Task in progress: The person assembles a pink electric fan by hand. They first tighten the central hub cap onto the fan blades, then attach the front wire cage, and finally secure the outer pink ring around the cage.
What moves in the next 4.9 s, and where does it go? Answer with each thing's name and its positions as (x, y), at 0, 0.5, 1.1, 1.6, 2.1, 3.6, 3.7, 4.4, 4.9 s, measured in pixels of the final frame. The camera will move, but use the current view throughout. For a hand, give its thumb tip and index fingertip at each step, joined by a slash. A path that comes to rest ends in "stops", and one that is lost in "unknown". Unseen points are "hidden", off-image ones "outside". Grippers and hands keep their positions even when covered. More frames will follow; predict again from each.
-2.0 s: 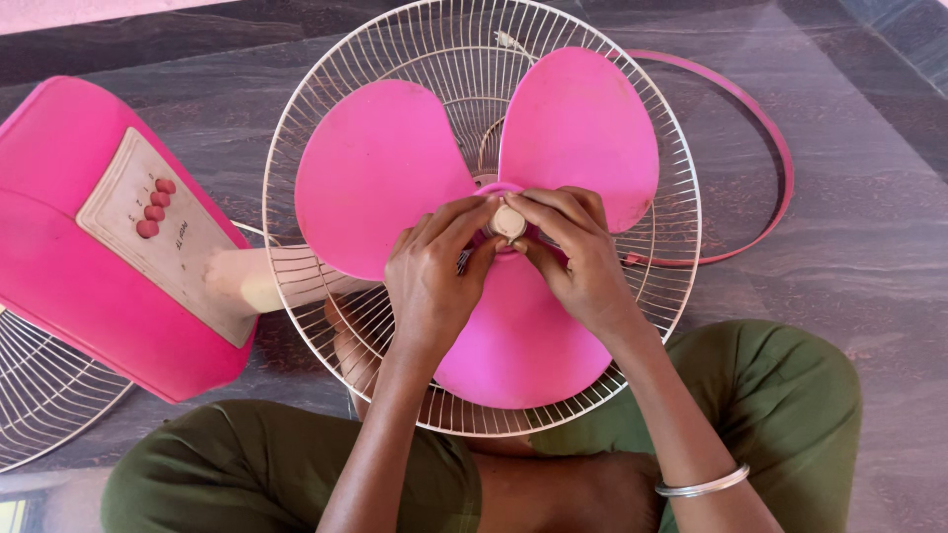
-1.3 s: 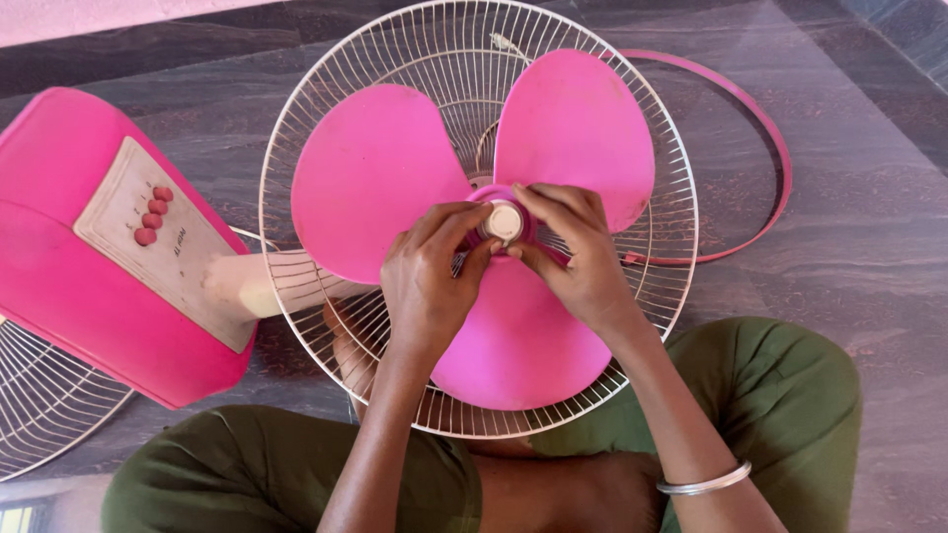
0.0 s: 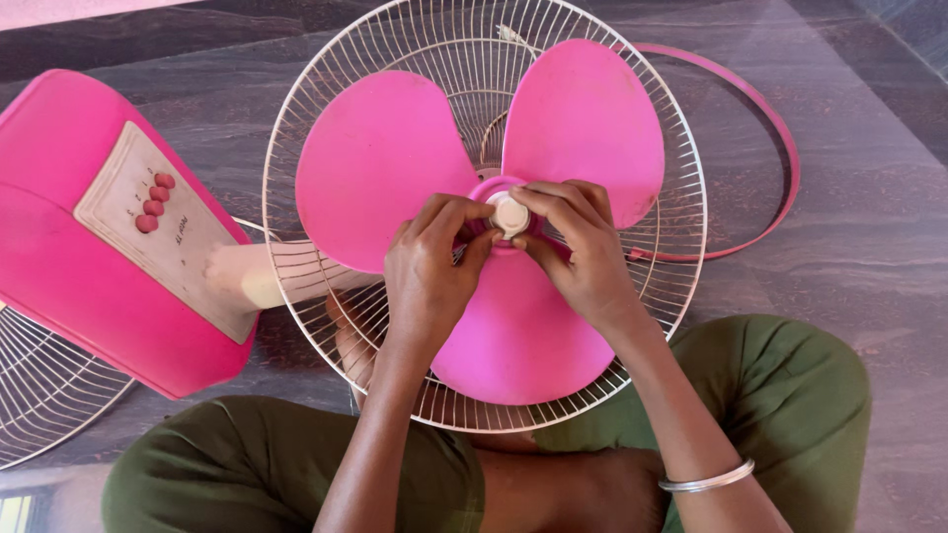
left hand: (495, 239)/(482, 213) (498, 239)/(485, 206) (505, 239)/(487, 205) (497, 240)/(484, 207) (497, 238)/(484, 205) (500, 236)/(498, 187) (500, 239)/(504, 186) (513, 237)/(496, 206) (507, 241)/(515, 188)

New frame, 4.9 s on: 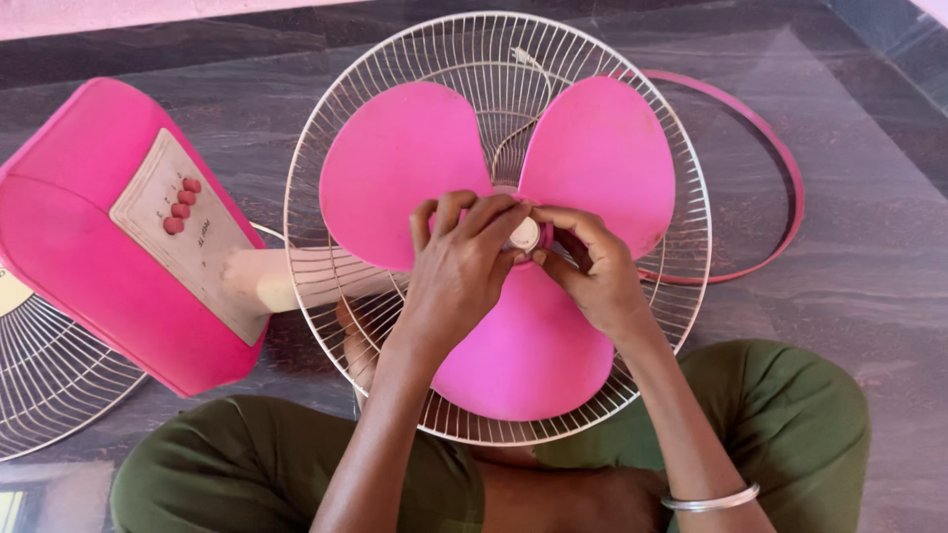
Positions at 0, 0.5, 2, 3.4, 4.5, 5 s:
left hand: (517, 253)/(527, 203) (525, 252)/(518, 208) (515, 250)/(532, 189) (531, 232)/(513, 182) (518, 270)/(510, 224) (508, 259)/(492, 223)
right hand: (536, 258)/(538, 212) (537, 260)/(535, 209) (550, 248)/(541, 208) (543, 235)/(542, 194) (543, 271)/(544, 232) (534, 265)/(533, 223)

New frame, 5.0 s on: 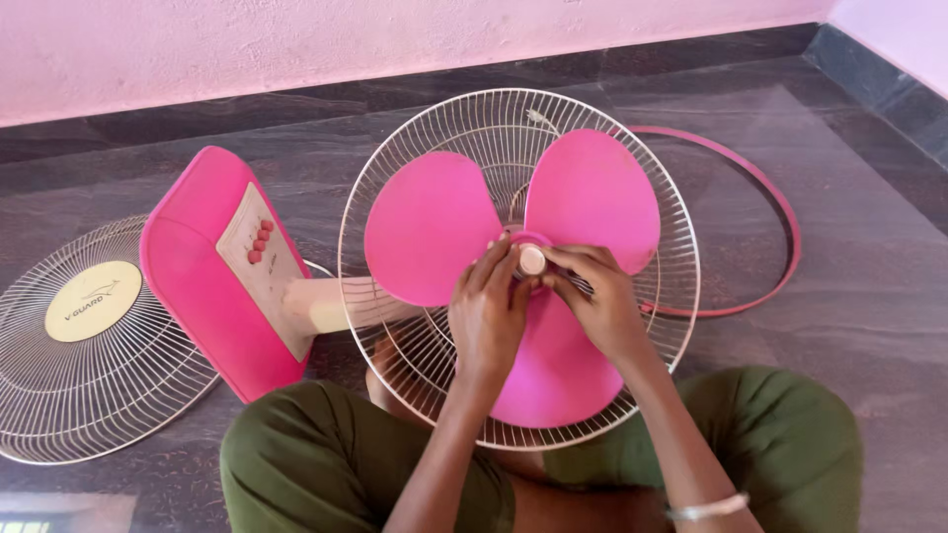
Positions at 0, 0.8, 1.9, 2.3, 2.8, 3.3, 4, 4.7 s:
white hub cap: (530, 259) (554, 257) stops
front wire cage with yellow badge: (93, 308) (93, 308) (93, 308) outside outside outside outside (10, 344)
left hand: (528, 278)/(515, 248) (364, 313)/(334, 281) (139, 393)/(93, 376) (146, 393)/(112, 371) (141, 381)/(122, 380) (131, 376)/(119, 385) (141, 426)/(140, 443) (16, 461)/outside
right hand: (550, 283)/(549, 248) (391, 333)/(384, 277) (175, 340)/(173, 347) (168, 346)/(170, 352) (183, 348)/(187, 355) (181, 350)/(183, 356) (203, 348)/(204, 345) (211, 306)/(251, 292)

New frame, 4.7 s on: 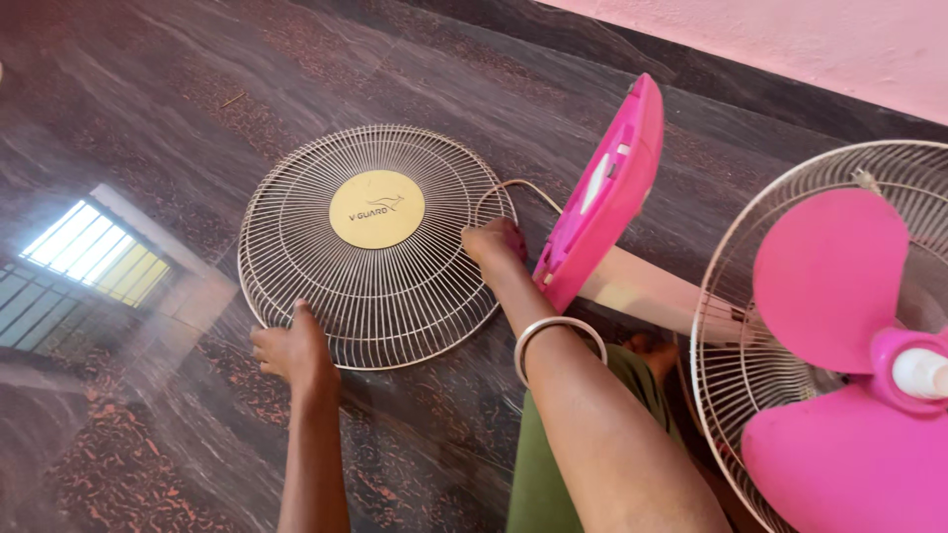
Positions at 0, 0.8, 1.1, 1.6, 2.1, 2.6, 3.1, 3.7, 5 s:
front wire cage with yellow badge: (376, 216) (366, 215) (356, 214) (310, 205) (299, 203) (240, 211) (269, 172) (554, 32) outside
left hand: (304, 302)/(258, 332) (266, 282)/(246, 312) (254, 288)/(241, 316) (238, 328)/(243, 351) (201, 346)/(238, 309) (147, 379)/(173, 328) (188, 448)/(219, 358) (454, 499)/(470, 408) outside/(788, 440)
right hand: (473, 235)/(505, 236) (445, 235)/(502, 234) (449, 241)/(480, 224) (421, 232)/(437, 218) (434, 237)/(427, 213) (408, 263)/(453, 226) (459, 311)/(437, 267) outside/(943, 431) outside

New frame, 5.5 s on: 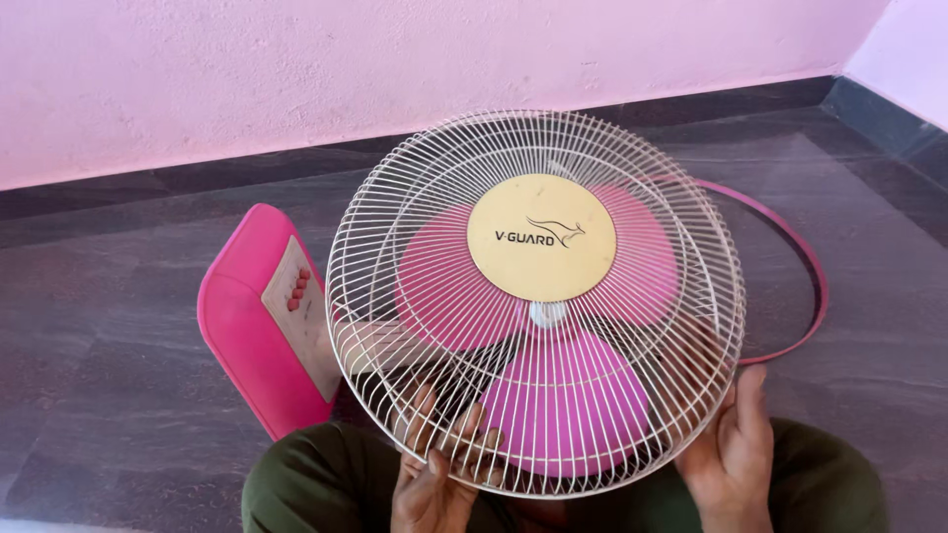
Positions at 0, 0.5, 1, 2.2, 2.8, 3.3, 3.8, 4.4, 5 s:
front wire cage with yellow badge: (541, 249) (543, 259) (548, 266) (556, 268) (562, 285) stops
left hand: (437, 449)/(428, 395) (417, 417)/(443, 379) (382, 362)/(413, 382) (394, 286)/(392, 291) (400, 284)/(379, 265) (404, 282)/(375, 265) (405, 278)/(371, 262) (407, 280)/(379, 263) (408, 277)/(378, 265)
right hand: (758, 372)/(704, 351) (741, 345)/(707, 320) (738, 360)/(704, 335) (724, 335)/(718, 334) (710, 263)/(709, 250) (707, 260)/(712, 248) stops

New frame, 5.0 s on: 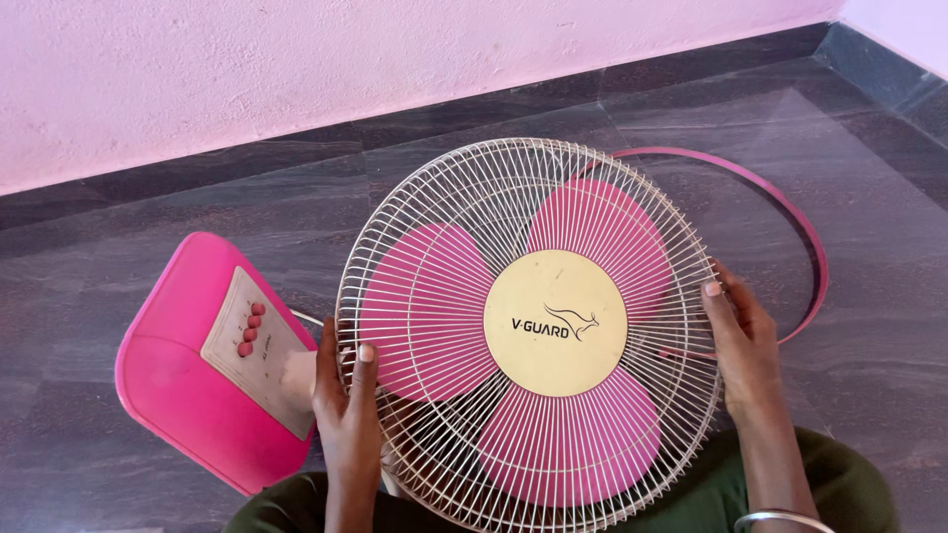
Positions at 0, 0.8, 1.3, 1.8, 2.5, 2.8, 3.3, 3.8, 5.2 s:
front wire cage with yellow badge: (552, 326) (551, 323) (543, 317) (525, 318) (540, 322) (540, 319) (536, 330) (531, 332) (522, 334)
left hand: (364, 342)/(330, 318) (362, 339)/(339, 313) (354, 331)/(331, 312) (338, 337)/(320, 324) (309, 348)/(321, 320) (303, 379)/(334, 345) (319, 452)/(370, 408) (479, 511)/(439, 478) (525, 518)/(493, 501)
right hand: (709, 284)/(709, 268) (729, 286)/(716, 274) (728, 296)/(717, 274) (708, 293)/(697, 279) (716, 303)/(692, 292) (709, 301)/(699, 301) (710, 303)/(691, 292) (705, 319)/(696, 305) (712, 362)/(704, 326)

